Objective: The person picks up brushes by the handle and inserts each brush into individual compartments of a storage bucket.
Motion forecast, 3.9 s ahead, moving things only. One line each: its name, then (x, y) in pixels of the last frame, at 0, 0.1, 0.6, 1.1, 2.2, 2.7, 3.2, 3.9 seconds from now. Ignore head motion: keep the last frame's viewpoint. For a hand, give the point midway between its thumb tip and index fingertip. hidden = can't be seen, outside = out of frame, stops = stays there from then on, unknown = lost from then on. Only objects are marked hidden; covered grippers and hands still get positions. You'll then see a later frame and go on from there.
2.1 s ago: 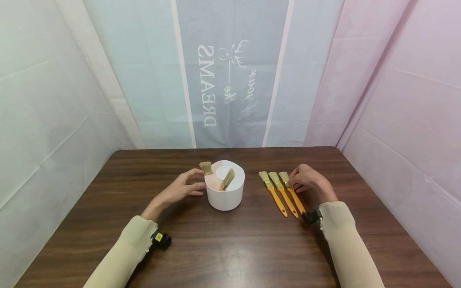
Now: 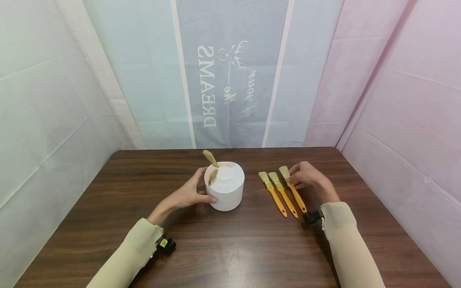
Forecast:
orange-handled paintbrush: (292, 188) (292, 187) (290, 184) (286, 181) (281, 178) (280, 177) (279, 176) (275, 175)
right hand: (292, 180) (292, 178) (290, 171) (288, 168) (283, 159) (282, 158) (280, 158) (279, 156)

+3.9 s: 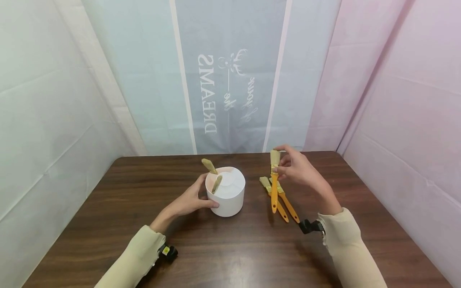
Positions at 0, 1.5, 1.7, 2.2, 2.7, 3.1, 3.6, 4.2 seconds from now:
orange-handled paintbrush: (274, 179) (270, 175) (269, 176) (266, 173) (264, 170) (262, 168) (261, 166) (257, 163)
right hand: (278, 160) (275, 155) (273, 155) (271, 153) (270, 150) (270, 149) (269, 147) (267, 145)

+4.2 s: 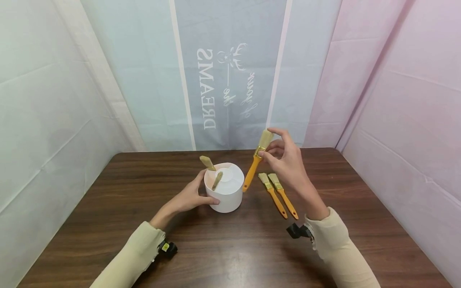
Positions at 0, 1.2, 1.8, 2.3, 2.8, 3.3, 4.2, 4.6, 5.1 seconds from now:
orange-handled paintbrush: (256, 160) (254, 157) (251, 158) (249, 159) (248, 160) (248, 161) (246, 163) stops
right hand: (267, 141) (264, 140) (259, 144) (258, 145) (258, 145) (257, 148) (255, 149) stops

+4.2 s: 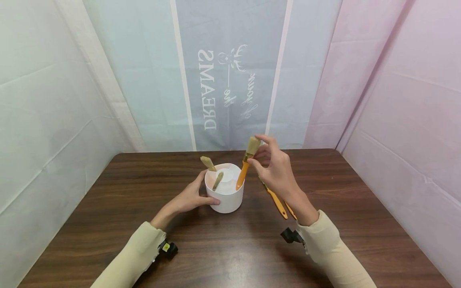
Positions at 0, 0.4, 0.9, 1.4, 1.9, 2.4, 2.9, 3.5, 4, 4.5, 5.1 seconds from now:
orange-handled paintbrush: (246, 163) (246, 164) (245, 165) (244, 166) (244, 167) (243, 170) (242, 171) stops
right hand: (255, 149) (254, 150) (253, 150) (252, 152) (251, 153) (249, 154) stops

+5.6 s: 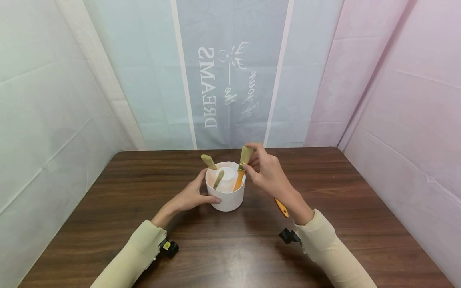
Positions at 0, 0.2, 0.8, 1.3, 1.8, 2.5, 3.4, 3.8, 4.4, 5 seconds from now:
orange-handled paintbrush: (241, 172) (241, 174) (240, 175) (240, 177) (239, 178) (238, 181) stops
right hand: (248, 157) (248, 158) (247, 161) (246, 163) (246, 164) (244, 168) (243, 171) (243, 170) (252, 167) (262, 166)

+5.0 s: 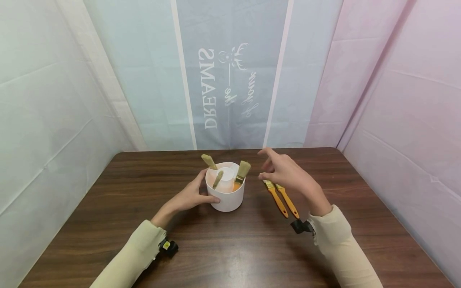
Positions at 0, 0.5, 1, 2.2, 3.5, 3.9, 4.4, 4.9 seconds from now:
orange-handled paintbrush: (238, 184) (237, 183) (235, 184) (227, 189) (223, 186) (222, 186) (218, 185) (216, 184)
right hand: (262, 166) (270, 167) (274, 170) (284, 177) (281, 183) (281, 182) stops

